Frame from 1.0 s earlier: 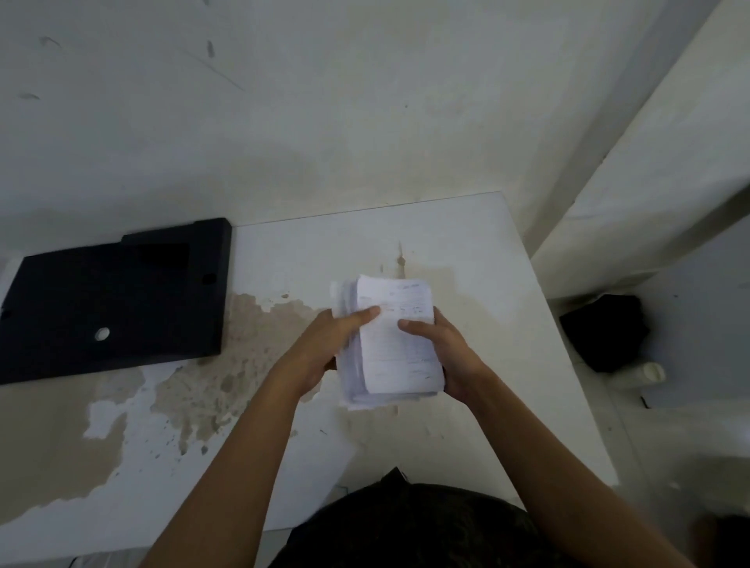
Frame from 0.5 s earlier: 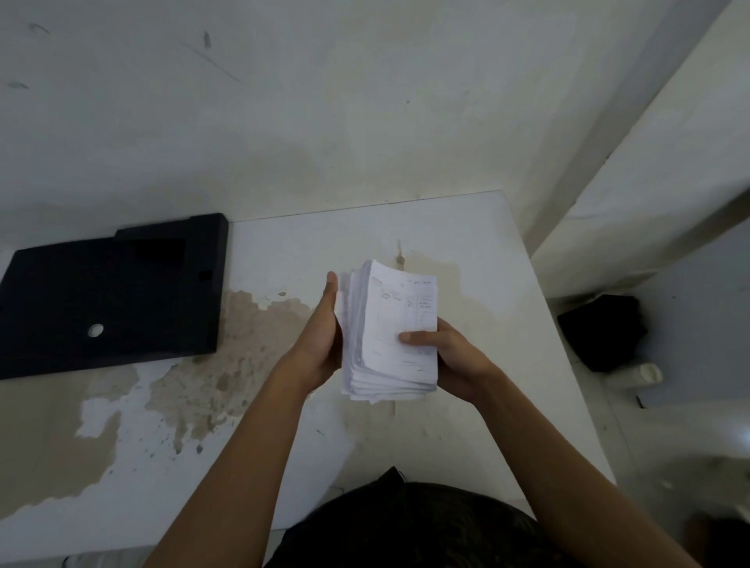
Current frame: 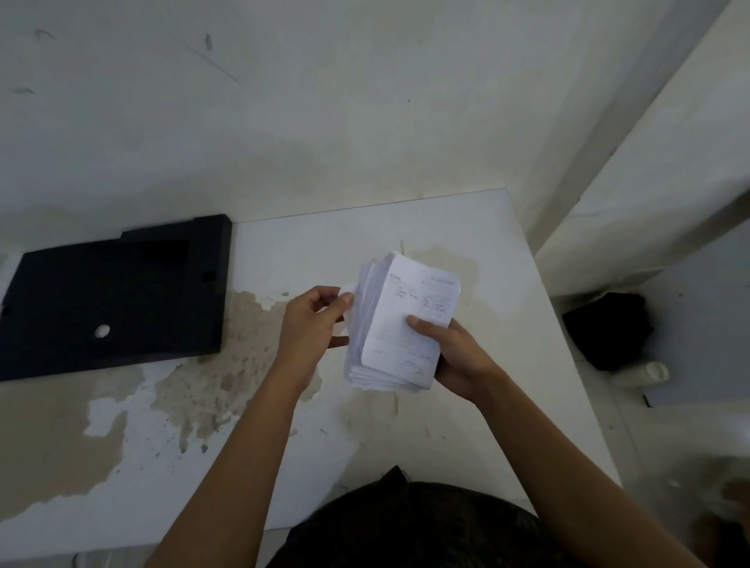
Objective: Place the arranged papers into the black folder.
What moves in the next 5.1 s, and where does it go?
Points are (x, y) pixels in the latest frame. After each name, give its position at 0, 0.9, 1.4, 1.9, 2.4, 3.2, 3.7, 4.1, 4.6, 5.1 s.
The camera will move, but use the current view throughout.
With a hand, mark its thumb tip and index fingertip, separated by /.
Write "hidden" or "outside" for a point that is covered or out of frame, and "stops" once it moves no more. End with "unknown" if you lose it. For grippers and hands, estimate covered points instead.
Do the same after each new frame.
stack of white paper receipts: (402, 322) (411, 318) (446, 300) (410, 314) (393, 357) (388, 351) (388, 352) (393, 350) (392, 343) (354, 361)
left hand: (349, 294)/(348, 297) (368, 281)/(372, 278) (313, 279)/(331, 278) (379, 320)/(381, 324) (382, 377)/(371, 352) (360, 328)/(372, 335) (352, 324)/(371, 336) (350, 307)/(372, 332) (378, 323)/(374, 323) (342, 359)/(335, 341)
right hand: (407, 321)/(400, 307) (423, 314)/(416, 301) (461, 294)/(450, 288) (421, 321)/(421, 300) (417, 375)/(407, 346) (396, 333)/(398, 339) (399, 332)/(396, 340) (406, 353)/(402, 349) (409, 351)/(405, 340) (367, 363)/(374, 346)

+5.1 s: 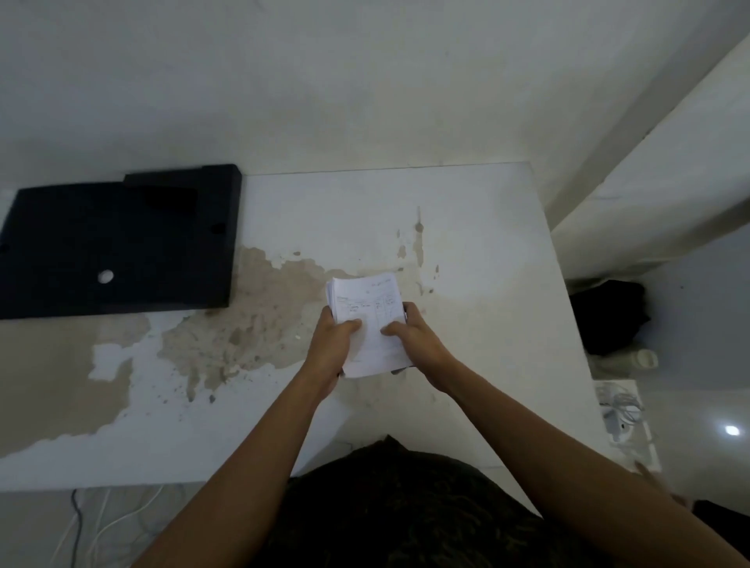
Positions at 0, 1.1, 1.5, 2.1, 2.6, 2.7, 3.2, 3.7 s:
stack of white paper receipts: (369, 324) (126, 239) (141, 239) (139, 242) (139, 242) (139, 242) hidden hidden
black box folder: (122, 244) (122, 244) (122, 244) (125, 247) (117, 245) (110, 243) (160, 229) (177, 239)
left hand: (358, 321)/(351, 303) outside/(16, 318) outside/(9, 305) outside outside outside (38, 253)/(72, 256) (113, 319)/(120, 282)
right hand: (383, 327)/(389, 311) (135, 256)/(146, 250) (155, 256)/(166, 254) (170, 292)/(205, 252) (172, 293)/(205, 251) (169, 291)/(201, 251) (192, 248)/(197, 254) (164, 311)/(210, 265)

